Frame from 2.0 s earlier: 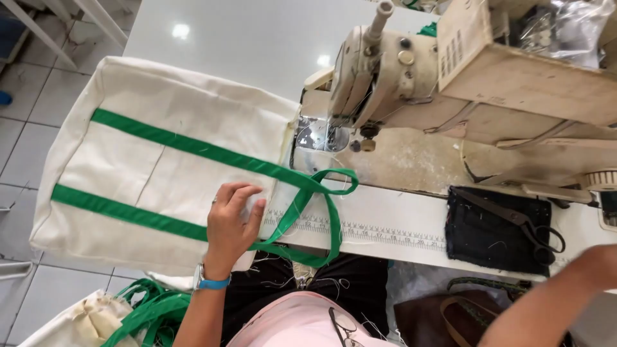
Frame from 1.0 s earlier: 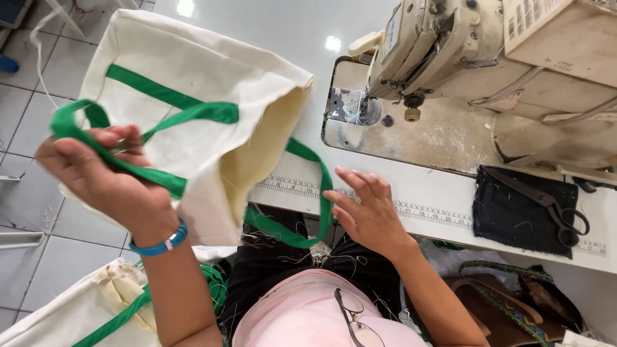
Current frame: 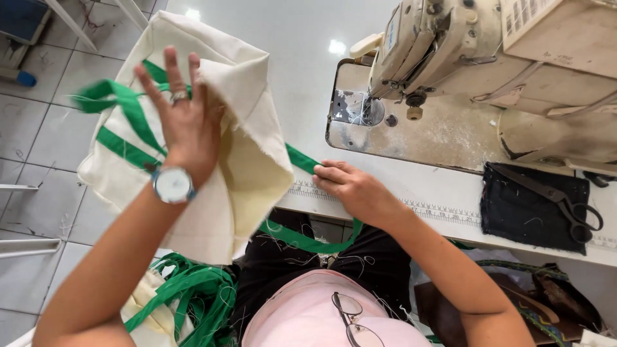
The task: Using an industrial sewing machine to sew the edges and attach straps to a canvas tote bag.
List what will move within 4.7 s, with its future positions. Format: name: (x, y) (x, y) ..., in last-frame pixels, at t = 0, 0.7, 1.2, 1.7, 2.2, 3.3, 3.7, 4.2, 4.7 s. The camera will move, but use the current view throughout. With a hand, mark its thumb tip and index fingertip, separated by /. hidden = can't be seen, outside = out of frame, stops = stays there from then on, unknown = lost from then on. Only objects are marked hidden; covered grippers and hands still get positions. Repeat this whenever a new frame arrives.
white canvas tote bag with green straps: (188, 140) (223, 153) (234, 158) (235, 151) (229, 146) (229, 146) (232, 146) (256, 149) (268, 142)
left hand: (222, 125)/(226, 88) (304, 159)/(314, 140) (311, 161)/(308, 156) (331, 150)/(312, 141) (300, 137)/(293, 143) (318, 170)/(325, 161) (314, 160)/(313, 147) (335, 151)/(347, 126) (348, 135)/(358, 116)
right hand: (332, 182)/(320, 181) (346, 177)/(340, 169) (326, 187)/(328, 161) (298, 213)/(294, 204) (300, 214)/(296, 202) (312, 183)/(314, 171) (362, 133)/(355, 117) (363, 121)/(377, 107) (372, 123)/(373, 125)

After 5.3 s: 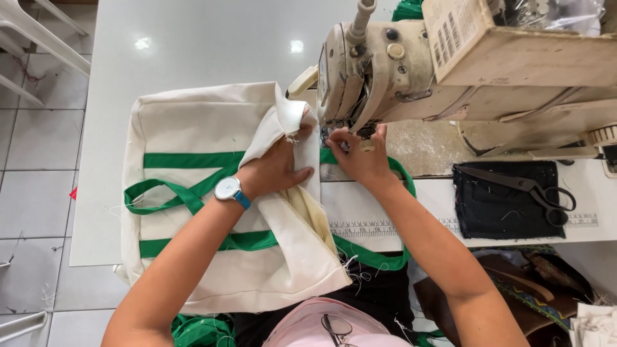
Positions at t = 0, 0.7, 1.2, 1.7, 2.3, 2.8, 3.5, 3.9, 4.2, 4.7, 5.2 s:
white canvas tote bag with green straps: (227, 188) (234, 186) (237, 187) (235, 184) (234, 181) (238, 178) (243, 180) (242, 187) (243, 193) (237, 188) (235, 190)
left hand: (311, 171)/(308, 127) (321, 158)/(313, 112) (319, 158)/(315, 111) (315, 158)/(314, 113) (315, 156)/(315, 112) (314, 151)/(313, 109) (315, 155)/(319, 119) (223, 242)/(217, 238) (271, 233)/(275, 225) (313, 216)/(322, 215) (293, 224)/(312, 230)
right hand: (332, 140)/(335, 143) (342, 130)/(349, 124) (340, 146)/(348, 135) (342, 138)/(347, 126) (479, 136)/(482, 136) (515, 159)/(508, 158) (456, 203)/(457, 193) (348, 244)/(349, 216) (332, 242)/(334, 215) (341, 244)/(338, 229) (339, 205)/(340, 203)

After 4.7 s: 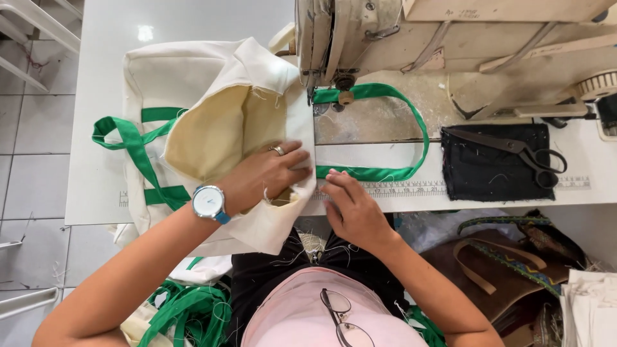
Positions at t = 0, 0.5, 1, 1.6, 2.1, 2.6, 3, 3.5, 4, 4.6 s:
white canvas tote bag with green straps: (220, 145) (218, 146) (215, 145) (215, 133) (217, 101) (217, 80) (215, 79) (215, 82) (189, 90) (206, 61)
left hand: (297, 175)/(306, 175) (277, 182)/(295, 187) (310, 163)/(315, 145) (298, 165)/(317, 146) (297, 113)/(310, 104) (300, 86)/(308, 86) (291, 87)/(298, 94) (297, 97)/(301, 99) (230, 170)/(225, 180) (276, 223)/(271, 220)
right hand: (323, 200)/(319, 185) (322, 164)/(323, 162) (314, 184)/(308, 174) (316, 178)/(308, 163) (312, 143)/(305, 129) (360, 133)/(355, 113) (521, 117)/(523, 106) (500, 124)/(523, 106) (316, 163)/(316, 133) (276, 162)/(280, 161)

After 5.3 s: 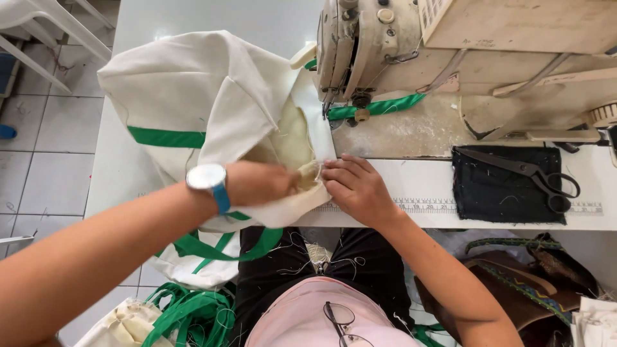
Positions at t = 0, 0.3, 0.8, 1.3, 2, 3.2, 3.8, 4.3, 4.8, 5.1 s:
white canvas tote bag with green straps: (222, 125) (231, 86) (239, 93) (211, 135) (221, 172) (207, 151) (205, 147) (198, 164) (201, 170) (204, 174)
left hand: (268, 178)/(269, 177) (284, 145)/(249, 121) (285, 149)/(273, 110) (273, 248)/(279, 217) (197, 209)/(158, 172) (124, 175)/(131, 166) (215, 231)/(218, 211) (221, 252)/(232, 228) (225, 246)/(233, 239) (238, 258)/(235, 277)
right hand: (319, 184)/(326, 184) (297, 187)/(304, 186) (304, 183)/(309, 185) (295, 185)/(297, 181) (298, 217)/(297, 206) (306, 217)/(299, 208) (301, 211)/(282, 203) (279, 216)/(285, 203) (276, 203)/(276, 176) (276, 239)/(259, 236)

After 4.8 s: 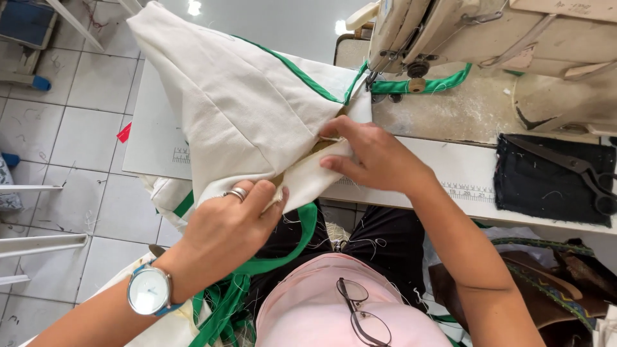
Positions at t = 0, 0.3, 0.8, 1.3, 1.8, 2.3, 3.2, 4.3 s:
white canvas tote bag with green straps: (255, 120) (261, 124) (279, 136) (257, 85) (272, 117) (272, 120) (266, 124) (262, 118)
left hand: (273, 199)/(281, 193) (284, 212)/(281, 230) (384, 208)/(374, 201) (316, 137)/(293, 134) (338, 166)/(342, 152) (330, 163)/(357, 149) (325, 188)/(318, 194) (360, 160)/(373, 133)
right hand: (324, 165)/(326, 138) (325, 198)/(308, 193) (377, 215)/(374, 212) (313, 192)/(307, 190) (354, 214)/(349, 215) (359, 210)/(353, 212) (351, 210)/(348, 215) (356, 211)/(348, 212)

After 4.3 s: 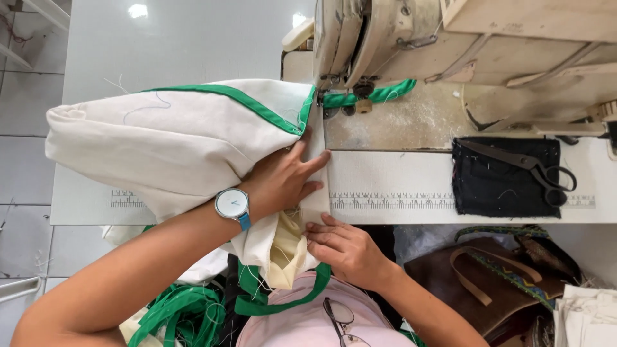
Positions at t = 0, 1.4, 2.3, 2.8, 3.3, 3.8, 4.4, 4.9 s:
white canvas tote bag with green straps: (202, 154) (204, 66) (194, 167) (204, 158) (207, 148) (211, 141) (216, 154) (216, 156)
left hand: (318, 183)/(328, 154) (314, 104)/(306, 71) (315, 258)/(271, 259) (311, 140)/(321, 117) (303, 133)/(311, 119) (267, 134)/(276, 114) (308, 145)/(325, 140) (302, 139)/(314, 138)
right hand: (316, 246)/(309, 246) (309, 153)/(298, 154) (304, 150)/(303, 143) (321, 167)/(313, 159) (328, 147)/(316, 144) (360, 132)/(340, 136) (325, 187)/(315, 164) (334, 180)/(327, 159)

